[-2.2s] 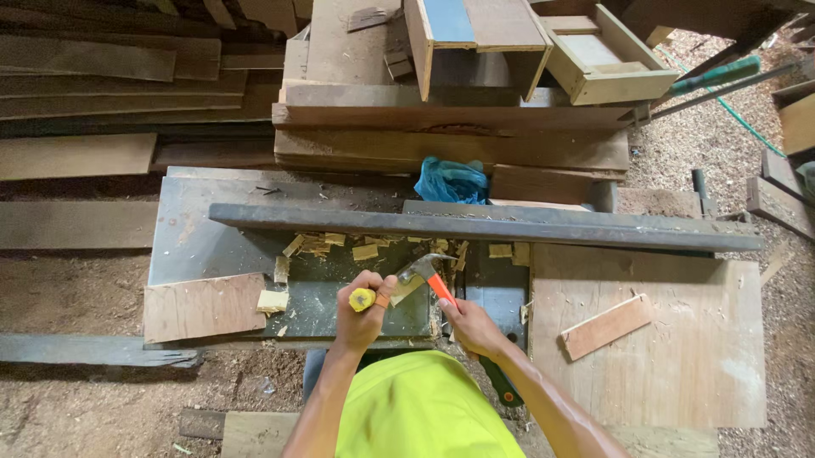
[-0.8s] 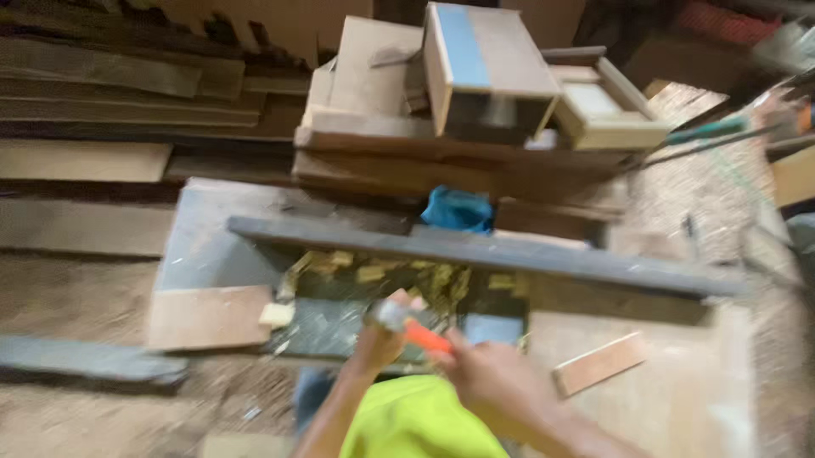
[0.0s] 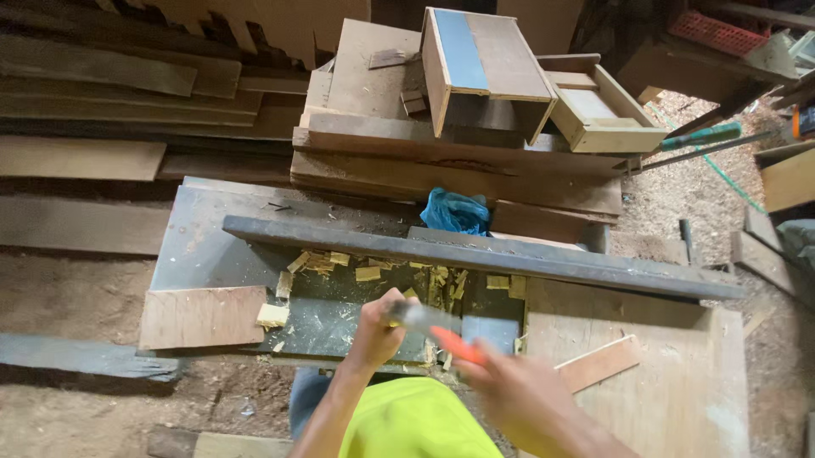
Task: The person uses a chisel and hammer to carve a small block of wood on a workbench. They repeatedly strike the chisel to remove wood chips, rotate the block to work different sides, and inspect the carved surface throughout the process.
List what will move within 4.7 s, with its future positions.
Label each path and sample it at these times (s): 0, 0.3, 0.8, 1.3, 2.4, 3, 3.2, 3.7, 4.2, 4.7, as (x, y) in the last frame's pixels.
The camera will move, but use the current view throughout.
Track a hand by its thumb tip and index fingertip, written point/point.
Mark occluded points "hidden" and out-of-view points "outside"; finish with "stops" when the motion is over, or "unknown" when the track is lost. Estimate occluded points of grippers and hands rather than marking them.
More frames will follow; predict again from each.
claw hammer with orange and black handle: (469, 354) (464, 355) (537, 372) (470, 342) (537, 320) (469, 340) (481, 337) (477, 338) (508, 333) (485, 341)
right hand: (472, 371)/(475, 355) (459, 366)/(472, 362) (484, 354)/(493, 341) (468, 354)/(482, 348) (540, 348)/(539, 343) (470, 360)/(483, 347) (477, 346)/(493, 344) (489, 346)/(488, 337) (507, 347)/(518, 344) (472, 355)/(481, 337)

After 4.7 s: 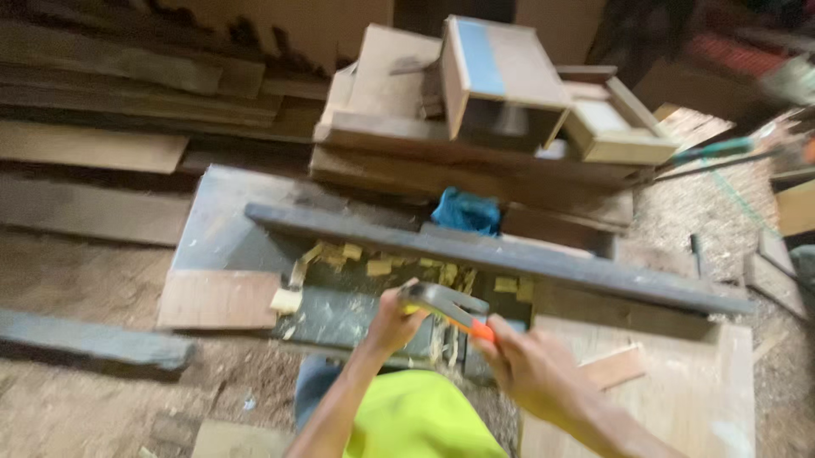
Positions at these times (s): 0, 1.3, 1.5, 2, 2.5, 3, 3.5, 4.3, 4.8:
claw hammer with orange and black handle: (485, 332) (495, 326) (559, 316) (474, 349) (528, 319) (478, 336) (571, 359) (591, 325) (474, 338)
left hand: (427, 306)/(426, 301) (428, 303)/(427, 297) (431, 294)/(417, 304) (431, 295)/(418, 305) (426, 294)/(412, 305) (419, 308)/(415, 302) (427, 293)/(412, 305) (431, 287)/(415, 299) (433, 300)/(427, 292)
right hand: (472, 345)/(482, 329) (491, 341)/(504, 339) (551, 337)/(554, 325) (475, 359)/(490, 353) (533, 341)/(526, 328) (479, 350)/(488, 341) (535, 363)/(534, 357) (583, 351)/(579, 344) (469, 347)/(481, 350)

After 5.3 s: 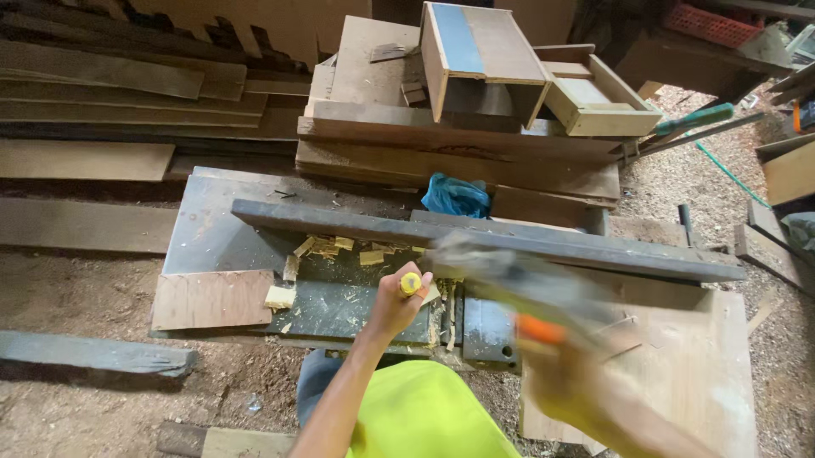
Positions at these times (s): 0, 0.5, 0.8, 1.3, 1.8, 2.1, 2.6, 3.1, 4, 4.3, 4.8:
claw hammer with orange and black handle: (537, 326) (489, 292) (472, 308) (510, 291) (466, 314) (506, 295) (455, 339) (572, 316) (473, 312) (480, 307) (597, 290)
right hand: (500, 328)/(504, 325) (491, 314)/(496, 315) (470, 324)/(483, 324) (507, 311)/(517, 312) (468, 327)/(474, 326) (505, 316)/(510, 315) (461, 350)/(473, 354) (540, 325)/(532, 326) (475, 328)/(491, 338) (477, 318)/(492, 322) (586, 308)/(585, 279)

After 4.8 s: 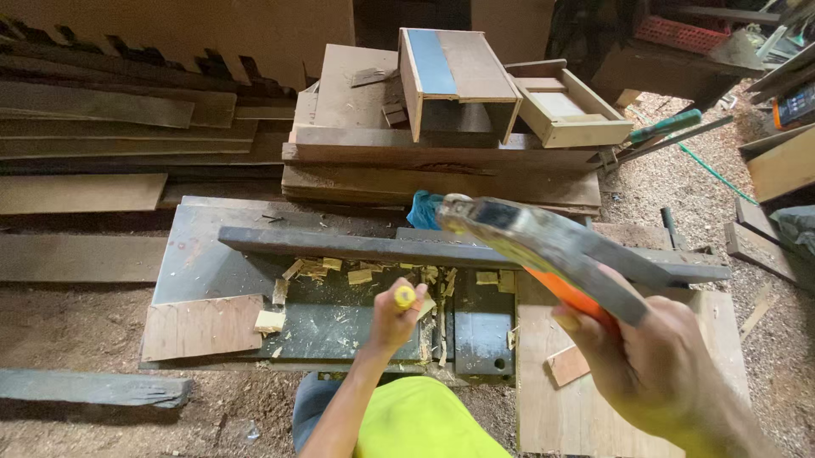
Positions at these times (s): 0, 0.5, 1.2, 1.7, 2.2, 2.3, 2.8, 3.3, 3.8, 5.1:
claw hammer with orange and black handle: (579, 299) (471, 315) (470, 338) (488, 322) (529, 328) (507, 323) (504, 308) (496, 308) stops
chisel with yellow handle: (405, 296) (411, 294) (402, 305) (405, 299) (410, 294) (424, 296) (340, 283) (332, 326) (297, 356) (386, 372)
small pale wood block: (427, 305) (427, 305) (427, 305) (427, 305) (427, 305) (425, 302) (418, 282) (450, 280) (451, 302) (437, 303)
left hand: (424, 287)/(415, 301) (428, 297)/(427, 288) (422, 299)/(424, 295) (430, 289)/(424, 295) (429, 293)/(427, 290) (434, 294)/(434, 299) (339, 265)/(335, 282) (331, 334)/(331, 342) (202, 398)/(238, 412) (417, 325)/(412, 314)
right hand: (572, 318)/(570, 288) (471, 328)/(489, 331) (467, 343)/(482, 349) (484, 333)/(498, 349) (498, 348)/(497, 342) (488, 346)/(488, 341) (495, 319)/(505, 334) (489, 294)/(491, 289) (453, 300)/(435, 287) (441, 321)/(440, 281)

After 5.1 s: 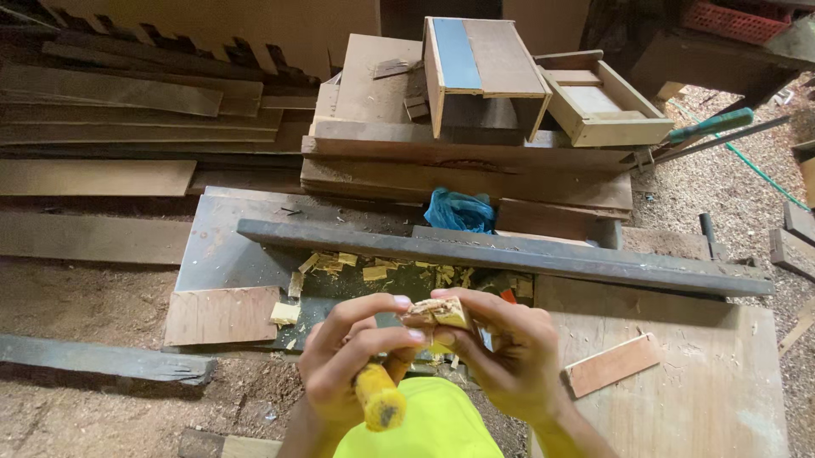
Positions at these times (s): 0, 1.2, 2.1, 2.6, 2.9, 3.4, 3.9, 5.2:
chisel with yellow handle: (382, 388) (346, 425) (289, 303) (385, 296) (399, 300) stops
small pale wood block: (436, 318) (430, 338) (403, 300) (414, 313) (420, 312) stops
left hand: (416, 337)/(410, 327) (411, 387)/(407, 371) (315, 278)/(316, 287) (410, 290)/(400, 303) (426, 301)/(411, 314) (423, 293)/(411, 308) (423, 296)/(415, 309) (423, 294)/(407, 310)
right hand: (443, 333)/(443, 291) (443, 384)/(444, 355) (408, 309)/(404, 299) (426, 323)/(419, 302) (427, 317)/(423, 302) (429, 317)/(425, 302) (432, 318)/(425, 303) (504, 326)/(509, 319)

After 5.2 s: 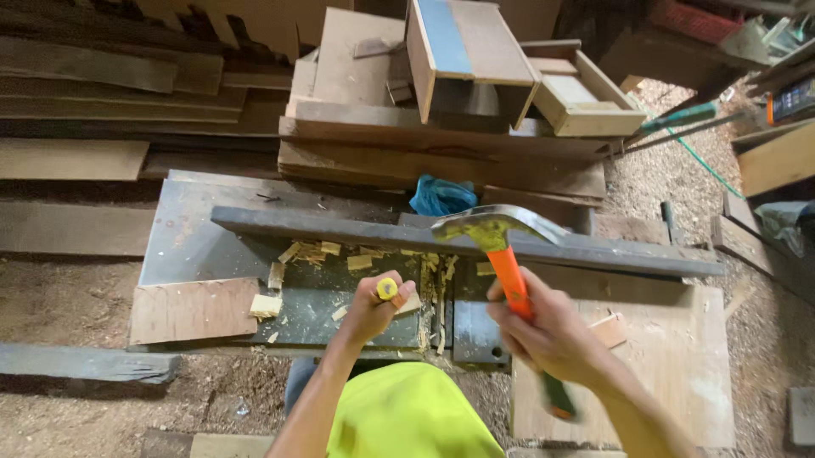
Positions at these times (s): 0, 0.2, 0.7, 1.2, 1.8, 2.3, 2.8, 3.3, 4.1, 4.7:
claw hammer with orange and black handle: (520, 299) (604, 329) (489, 322) (601, 367) (482, 319) (462, 327) (642, 350) (456, 335) (479, 302) (517, 298)
chisel with yellow handle: (387, 289) (388, 291) (400, 292) (395, 296) (401, 291) (397, 296) (403, 293) (395, 300) (410, 287) (405, 281)
left hand: (413, 285)/(395, 302) (413, 287)/(394, 304) (419, 296)/(423, 294) (420, 293)/(405, 307) (424, 293)/(416, 300) (431, 298)/(431, 291) (424, 290)/(405, 304) (415, 287)/(421, 286) (431, 284)/(415, 295) (423, 280)/(406, 290)
right hand: (498, 316)/(501, 309) (509, 340)/(512, 326) (490, 341)/(501, 342) (488, 357)/(490, 341) (486, 340)/(496, 340) (467, 348)/(469, 332) (548, 371)/(544, 350) (457, 349)/(469, 352) (485, 323)/(496, 323) (523, 333)/(517, 325)

